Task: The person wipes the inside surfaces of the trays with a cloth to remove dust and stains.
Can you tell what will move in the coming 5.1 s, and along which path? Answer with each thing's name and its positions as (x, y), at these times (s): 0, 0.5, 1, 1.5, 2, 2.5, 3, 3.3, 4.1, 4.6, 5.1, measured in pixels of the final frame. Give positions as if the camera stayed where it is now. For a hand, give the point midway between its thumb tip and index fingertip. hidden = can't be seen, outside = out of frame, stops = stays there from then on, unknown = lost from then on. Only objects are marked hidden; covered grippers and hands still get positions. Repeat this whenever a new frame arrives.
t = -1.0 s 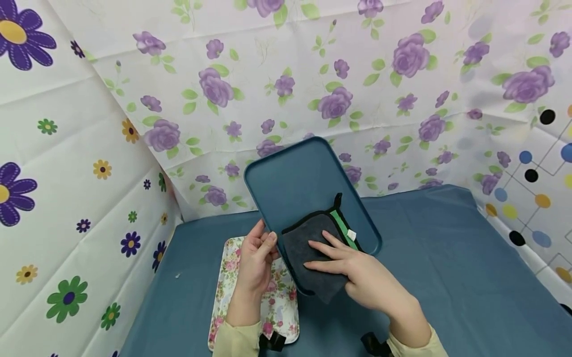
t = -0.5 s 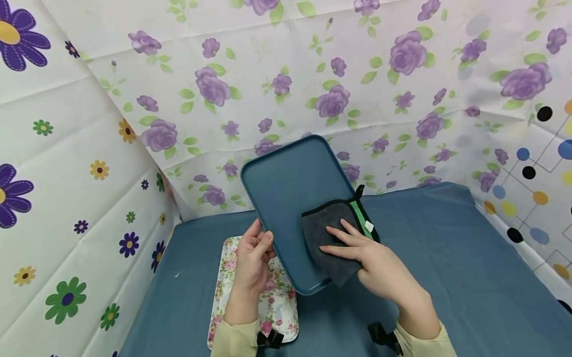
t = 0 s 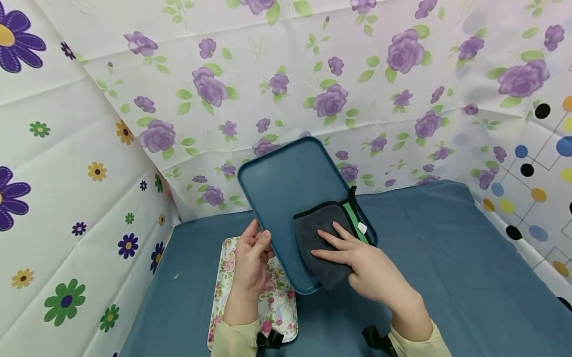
gray and green cloth: (330, 241) (308, 259) (311, 262) (339, 246) (336, 249) (313, 264) (326, 256) (345, 245) (353, 242) (352, 241) (360, 229)
right hand: (331, 255) (315, 273) (321, 278) (344, 262) (341, 264) (316, 278) (334, 270) (349, 262) (358, 257) (357, 256) (366, 232)

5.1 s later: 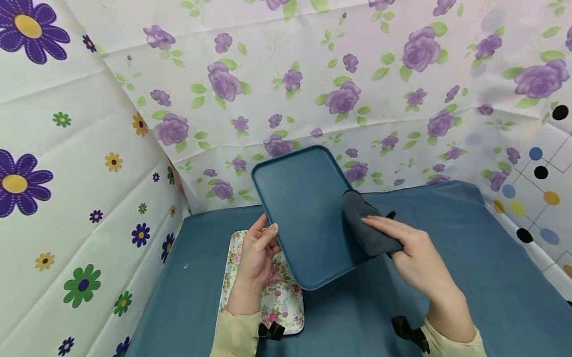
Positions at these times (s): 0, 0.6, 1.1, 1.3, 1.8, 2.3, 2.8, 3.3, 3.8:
blue plastic tray: (316, 214) (334, 260) (349, 275) stops
gray and green cloth: (369, 226) (420, 228) (419, 229) (419, 228) (422, 229) (421, 230) (434, 232) (433, 237) (427, 239)
left hand: (273, 216) (292, 244) (307, 256) (308, 257) (305, 258) (306, 262) (310, 264) (309, 261) (292, 256)
right hand: (376, 229) (424, 218) (425, 221) (425, 223) (427, 224) (425, 226) (434, 230) (434, 233) (430, 241)

